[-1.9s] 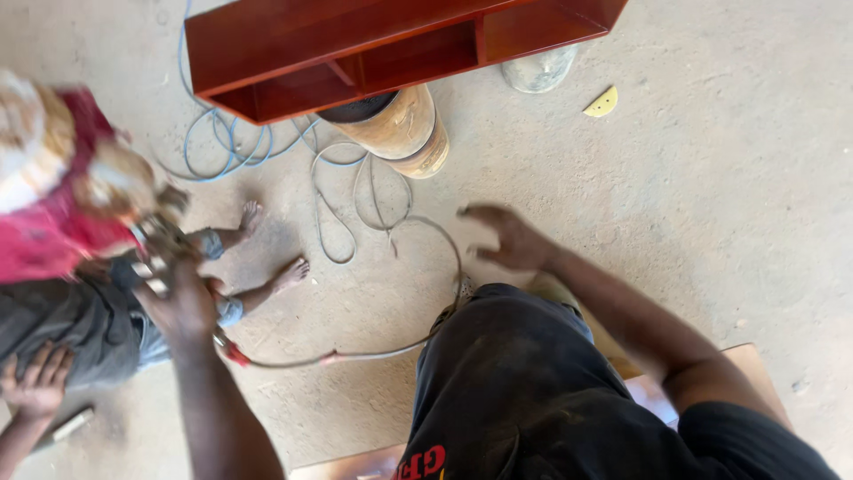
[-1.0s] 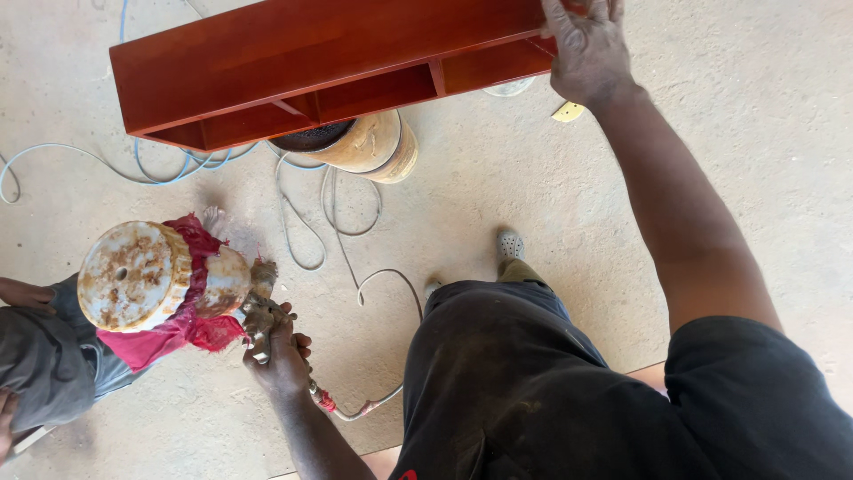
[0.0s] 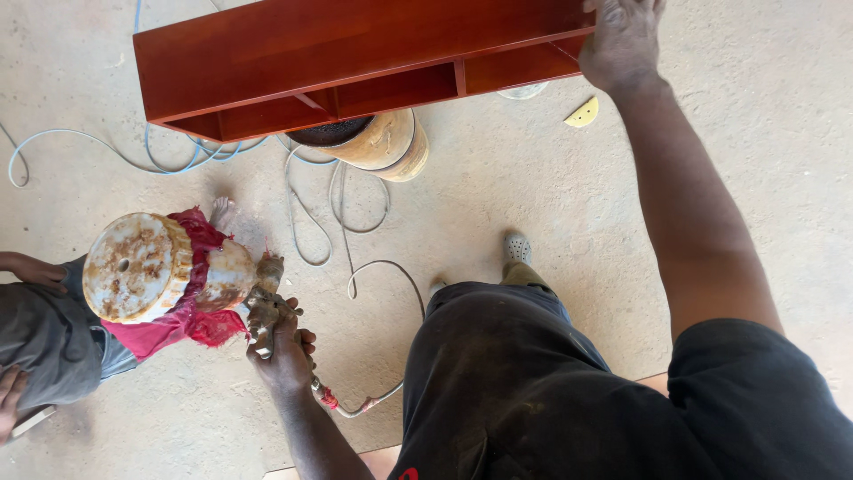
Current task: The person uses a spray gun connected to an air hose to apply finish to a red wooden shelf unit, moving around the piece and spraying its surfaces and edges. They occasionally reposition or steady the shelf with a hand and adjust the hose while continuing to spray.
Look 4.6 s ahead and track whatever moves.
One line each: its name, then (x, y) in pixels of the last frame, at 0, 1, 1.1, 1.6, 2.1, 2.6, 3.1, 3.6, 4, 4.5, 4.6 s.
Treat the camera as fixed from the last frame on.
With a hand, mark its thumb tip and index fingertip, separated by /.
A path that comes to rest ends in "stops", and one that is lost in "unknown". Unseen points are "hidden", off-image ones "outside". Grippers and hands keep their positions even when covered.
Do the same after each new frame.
spray gun with white cup and red rag: (204, 277) (7, 284) outside outside (322, 78) (256, 115) (80, 180) (480, 95) (263, 96) (75, 151) (211, 107)
grey air hose with red tape: (367, 403) (317, 370) (321, 384) (268, 387) (348, 331) (338, 362) (307, 400) (364, 318) (330, 361) (294, 383) (315, 371)
left hand: (286, 315)/(291, 304) (144, 312)/(143, 278) (84, 315)/(82, 279) (3, 319)/(19, 297) (319, 133)/(334, 126) (259, 169)/(272, 155) (126, 256)/(125, 241) (465, 144)/(462, 139) (273, 173)/(276, 171) (115, 201)/(111, 201) (225, 153)/(229, 156)

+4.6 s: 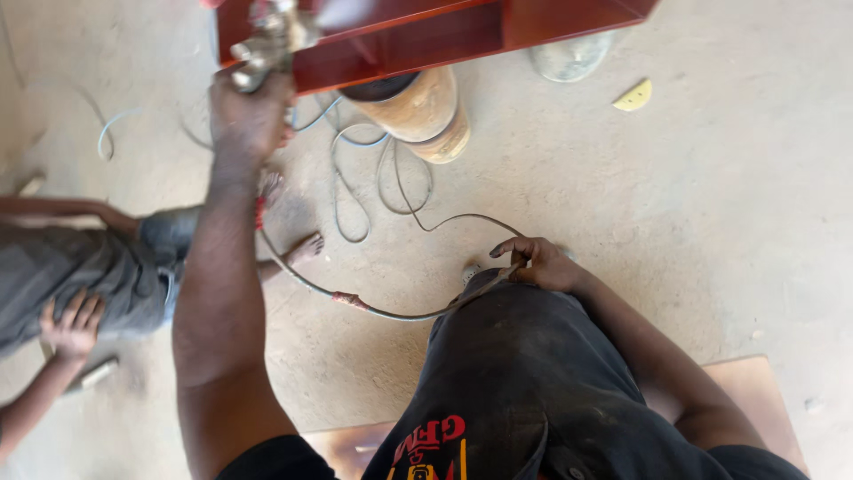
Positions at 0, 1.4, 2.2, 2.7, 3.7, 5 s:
spray gun with white cup and red rag: (273, 33) outside outside (135, 145) (234, 221) (251, 134)
grey air hose with red tape: (348, 299) (342, 266) (343, 254) (327, 327) (374, 333) (332, 293)
left hand: (281, 77)/(285, 85) (241, 13)/(250, 34) outside/(231, 14) (169, 180)/(153, 179) (287, 262)/(286, 263) (265, 192)/(266, 186)
right hand: (512, 278)/(495, 258) (520, 275)/(501, 254) (528, 266)/(507, 243) (487, 265)/(467, 249) (473, 248)/(466, 229) (399, 306)/(410, 288)

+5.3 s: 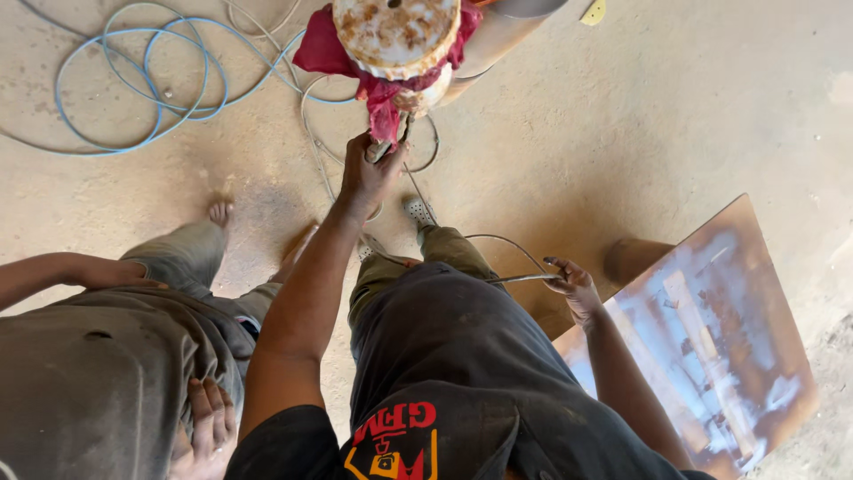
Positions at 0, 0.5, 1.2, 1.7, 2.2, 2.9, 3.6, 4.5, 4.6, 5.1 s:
spray gun with white cup and red rag: (396, 53) (404, 63) (399, 71) (432, 81) (479, 68) (525, 58) (526, 49) (633, 40) (639, 41) (659, 20)
grey air hose with red tape: (500, 280) (498, 307) (444, 276) (448, 278) (480, 264) (552, 236) (556, 244) (649, 222) (649, 218) (647, 215)
left hand: (409, 140)/(402, 148) (420, 137)/(414, 140) (435, 133)/(438, 137) (450, 143)/(455, 138) (498, 131)/(498, 135) (552, 108)/(553, 102) (553, 100)/(554, 104) (658, 86)/(654, 80) (655, 81)/(655, 71) (672, 70)/(667, 68)
right hand: (544, 280)/(544, 259) (539, 312)/(542, 292) (547, 333)/(552, 312) (554, 331)/(558, 310) (586, 294)/(588, 272) (659, 265)/(659, 246) (666, 280)/(667, 258) (739, 241)/(735, 221) (736, 240)/(732, 220) (729, 228)/(725, 209)

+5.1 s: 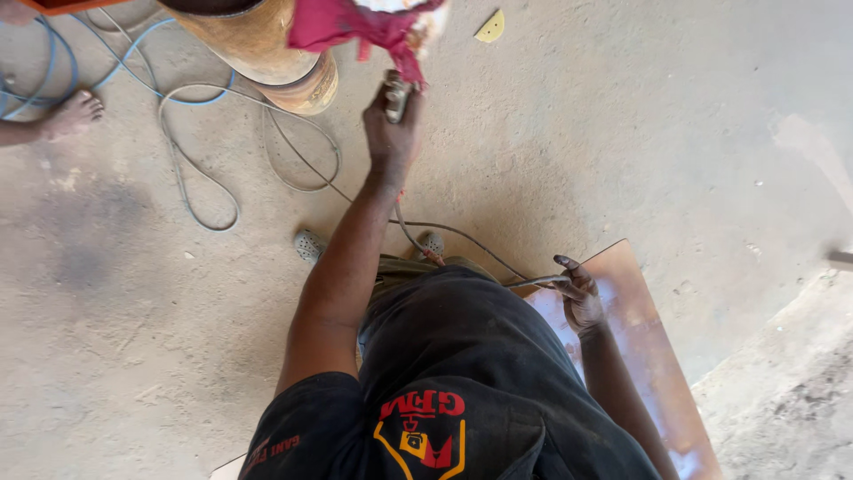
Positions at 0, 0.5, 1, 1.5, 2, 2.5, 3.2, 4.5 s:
spray gun with white cup and red rag: (386, 29) (328, 50) outside outside outside outside outside outside
grey air hose with red tape: (433, 257) (489, 280) (333, 308) (245, 309) (147, 292) (107, 223) outside outside
left hand: (420, 90)/(418, 88) (363, 130)/(359, 124) (133, 234)/(142, 236) (23, 261)/(32, 247) outside outside outside outside
right hand: (554, 280)/(555, 257) (524, 266)/(522, 242) (472, 250)/(466, 228) (389, 253)/(386, 228) (280, 264)/(290, 258) (205, 197)/(228, 194) (77, 209)/(101, 239) outside

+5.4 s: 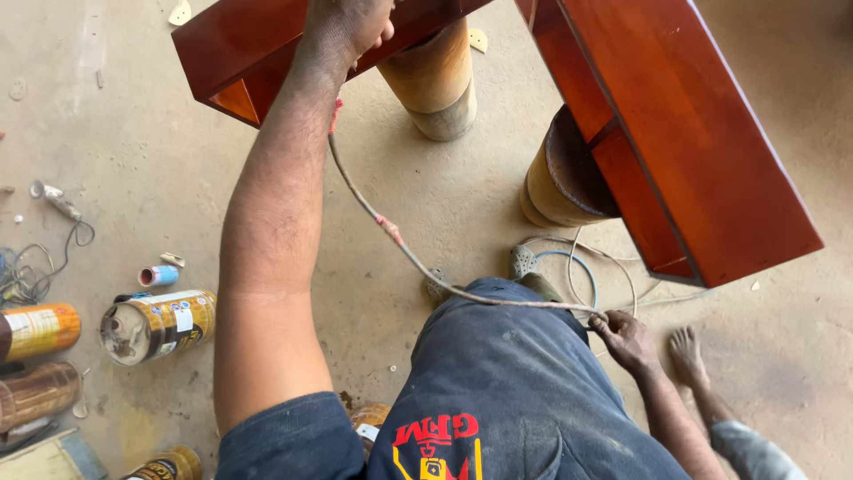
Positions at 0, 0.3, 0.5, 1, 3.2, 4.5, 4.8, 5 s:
spray gun with white cup and red rag: (238, 58) (242, 37) (159, 90) (151, 108) hidden hidden hidden outside
grey air hose with red tape: (389, 229) (332, 279) (296, 314) (282, 338) (344, 235) (346, 220) (334, 237) (287, 275)
left hand: outside/(388, 10) (264, 41)/(273, 61) (171, 115)/(181, 134) (158, 136)/(170, 151) outside unknown
right hand: (590, 318)/(598, 324) (570, 314)/(581, 318) (551, 304)/(566, 306) (533, 301)/(550, 296) (562, 317)/(573, 317) (545, 306)/(558, 303) (544, 287)/(549, 276) (507, 254)/(518, 230)

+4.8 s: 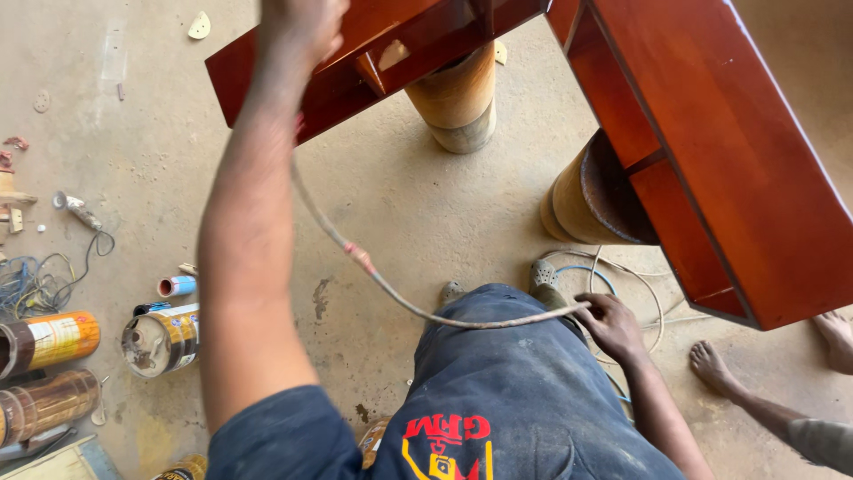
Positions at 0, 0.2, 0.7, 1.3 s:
spray gun with white cup and red rag: hidden (218, 25) (246, 215) (209, 179)
grey air hose with red tape: (360, 257) (319, 303) (302, 309) (346, 201)
right hand: (574, 310)/(579, 298) (536, 276)/(546, 250) (528, 71)/(522, 62) outside

